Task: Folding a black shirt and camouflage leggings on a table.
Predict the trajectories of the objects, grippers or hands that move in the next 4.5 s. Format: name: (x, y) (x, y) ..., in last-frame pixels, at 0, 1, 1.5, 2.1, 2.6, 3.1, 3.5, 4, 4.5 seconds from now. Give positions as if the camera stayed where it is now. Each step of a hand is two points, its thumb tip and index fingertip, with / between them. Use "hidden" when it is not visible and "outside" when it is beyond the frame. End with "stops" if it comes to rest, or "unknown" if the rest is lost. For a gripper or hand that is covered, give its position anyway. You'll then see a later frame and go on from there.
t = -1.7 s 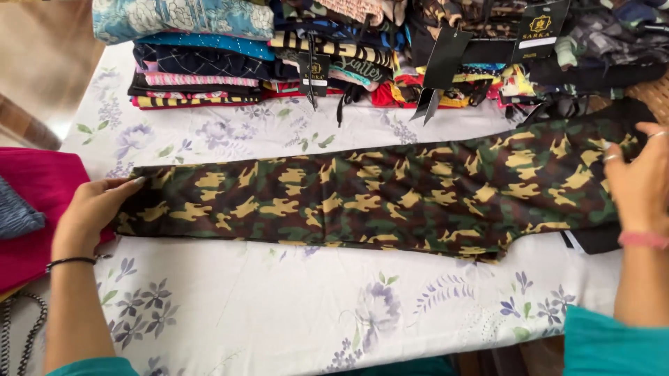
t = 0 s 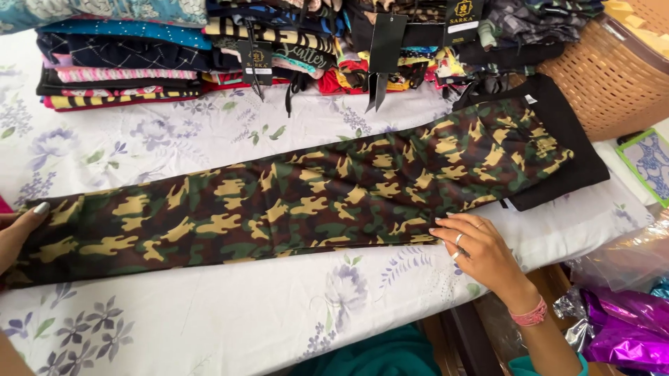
camouflage leggings: (319, 196) (321, 198) (313, 198) (315, 204) (340, 197) (356, 190) (356, 188) (357, 194) (334, 198)
right hand: (445, 243)/(434, 229) (404, 223)/(395, 201) (418, 237)/(410, 226) (432, 242)/(422, 232) (432, 241)/(422, 230) (430, 232)/(421, 222) (432, 232)/(424, 221) (435, 238)/(427, 227) (433, 243)/(424, 232)

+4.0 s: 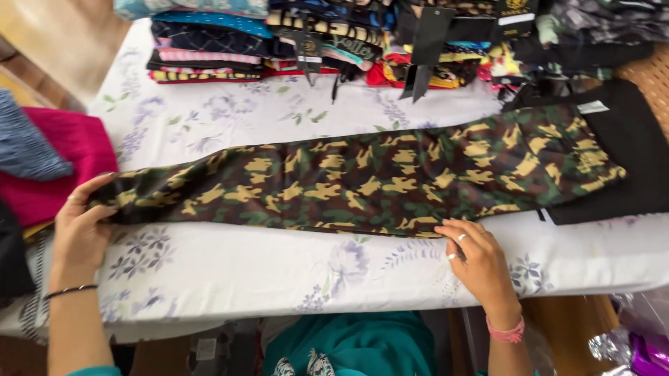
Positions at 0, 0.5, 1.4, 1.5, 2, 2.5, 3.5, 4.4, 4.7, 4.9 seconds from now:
camouflage leggings: (376, 183) (355, 183) (336, 190) (336, 192) (351, 184) (372, 185) (351, 180) (366, 179) stops
left hand: (111, 208)/(105, 177) (85, 195)/(92, 180) (92, 198)/(78, 192) (93, 202)/(73, 188) (77, 206)/(55, 190) (119, 196)/(105, 179) (341, 221)/(335, 211) (317, 219)/(316, 178) (130, 181)/(104, 183) (88, 208)/(53, 206)
right hand: (450, 241)/(442, 228) (445, 245)/(437, 232) (446, 231)/(442, 222) (443, 211)/(438, 202) (429, 197)/(425, 188) (419, 209)/(419, 192) (431, 199)/(437, 192) (429, 193)/(428, 187) (428, 194)/(427, 187) (425, 197)/(424, 189)

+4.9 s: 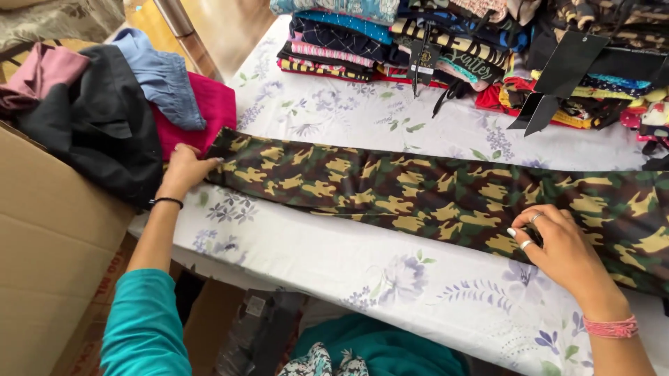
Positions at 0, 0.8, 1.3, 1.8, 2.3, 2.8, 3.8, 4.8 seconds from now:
camouflage leggings: (455, 201) (509, 205) (513, 212) (515, 211) (514, 212) (509, 211) (505, 210) (524, 205)
left hand: (215, 158)/(194, 150) (393, 179)/(387, 161) (357, 161)/(355, 136) (339, 156)/(322, 128) (325, 180)/(312, 159) (311, 179)/(319, 146) (426, 177)/(431, 134) (447, 226)/(452, 178)
right hand: (517, 236)/(519, 228) (520, 234)/(524, 227) (521, 235)/(526, 229) (521, 236)/(526, 230) (520, 237)/(525, 230) (519, 234)/(525, 231) (478, 245)/(480, 235) (482, 248)/(488, 217)

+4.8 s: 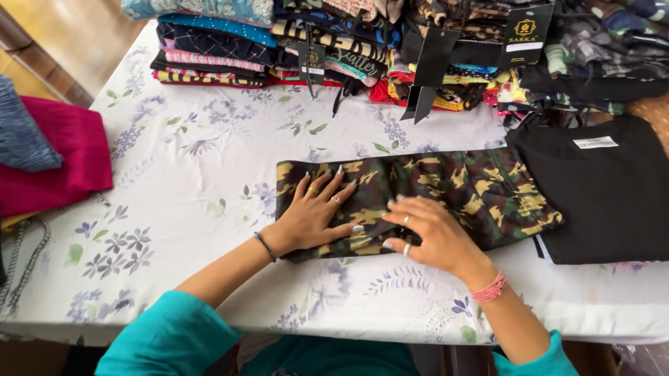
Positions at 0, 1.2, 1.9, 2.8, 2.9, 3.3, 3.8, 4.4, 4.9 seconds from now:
camouflage leggings: (413, 193) (397, 202) (394, 203) (393, 201) (393, 201) (395, 199) (395, 203) (396, 199) (376, 205)
left hand: (356, 228)/(351, 181) (296, 248)/(292, 239) (299, 239)/(306, 232) (283, 254)/(292, 237) (283, 254)/(294, 235) (328, 252)/(331, 216) (339, 271)/(352, 230) (340, 269)/(351, 227) (275, 176)/(304, 164)
right hand: (389, 241)/(387, 212) (393, 241)/(387, 226) (393, 238)/(388, 225) (398, 237)/(388, 226) (397, 238)/(388, 226) (395, 234)/(402, 214) (504, 195)/(538, 193) (501, 195)/(529, 204) (471, 166)/(478, 131)

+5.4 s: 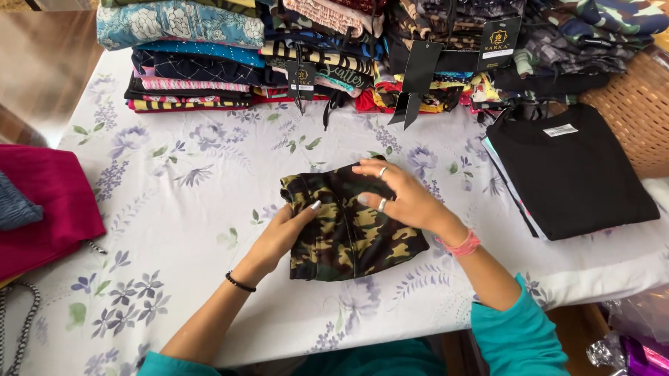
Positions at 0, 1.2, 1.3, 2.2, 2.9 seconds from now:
camouflage leggings: (350, 225) (353, 217) (352, 218) (348, 217) (394, 240)
left hand: (316, 208)/(320, 210) (319, 216)/(290, 225) (319, 216)/(297, 218) (326, 227)/(286, 173) (354, 238)/(373, 185)
right hand: (362, 201)/(355, 169) (357, 218)/(357, 176) (357, 219)/(356, 176) (350, 219)/(346, 175) (409, 256)/(403, 129)

